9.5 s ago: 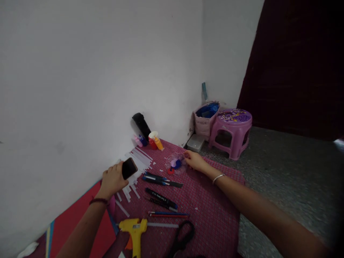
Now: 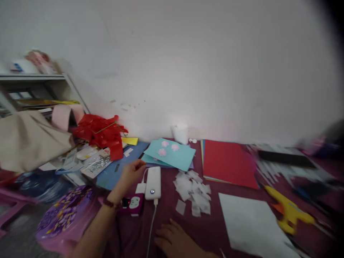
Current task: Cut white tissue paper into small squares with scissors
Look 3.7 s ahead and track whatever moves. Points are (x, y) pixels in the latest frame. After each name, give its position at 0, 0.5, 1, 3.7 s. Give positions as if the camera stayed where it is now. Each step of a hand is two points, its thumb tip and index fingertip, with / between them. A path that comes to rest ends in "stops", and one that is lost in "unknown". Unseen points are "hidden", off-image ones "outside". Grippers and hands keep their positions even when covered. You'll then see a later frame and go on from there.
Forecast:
white tissue paper sheet: (253, 226) (265, 232) (269, 226) (269, 226)
left hand: (146, 165)/(148, 168) (259, 208)/(250, 221) unknown
right hand: (159, 252)/(154, 243) outside outside/(332, 218) outside

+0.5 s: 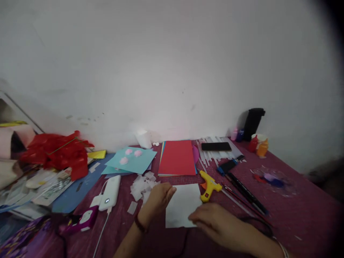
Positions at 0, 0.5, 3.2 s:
right hand: (197, 224)/(187, 225) (223, 185)/(215, 181) (244, 182)/(237, 180)

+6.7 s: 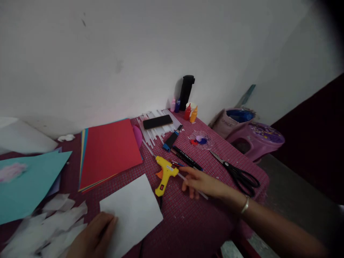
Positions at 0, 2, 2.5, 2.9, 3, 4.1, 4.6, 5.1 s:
yellow hot glue gun: (166, 171) hidden hidden outside outside hidden hidden hidden
white tissue paper sheet: (132, 214) (128, 221) stops
right hand: (185, 184)/(178, 171) outside (139, 245)/(133, 242) (146, 251)/(139, 236) (147, 250)/(139, 235) (142, 257)/(133, 253) outside outside

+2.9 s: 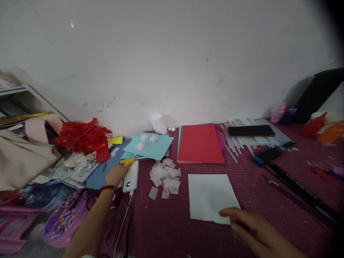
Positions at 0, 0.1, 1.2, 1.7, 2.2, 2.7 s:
yellow hot glue gun: (129, 161) (129, 160) (103, 206) (118, 197) (119, 186) (131, 169)
right hand: (231, 226)/(222, 213) (231, 227)/(222, 213) (226, 228)/(215, 220) (162, 254)/(155, 251) (150, 219)/(149, 220) (188, 212)/(174, 204)

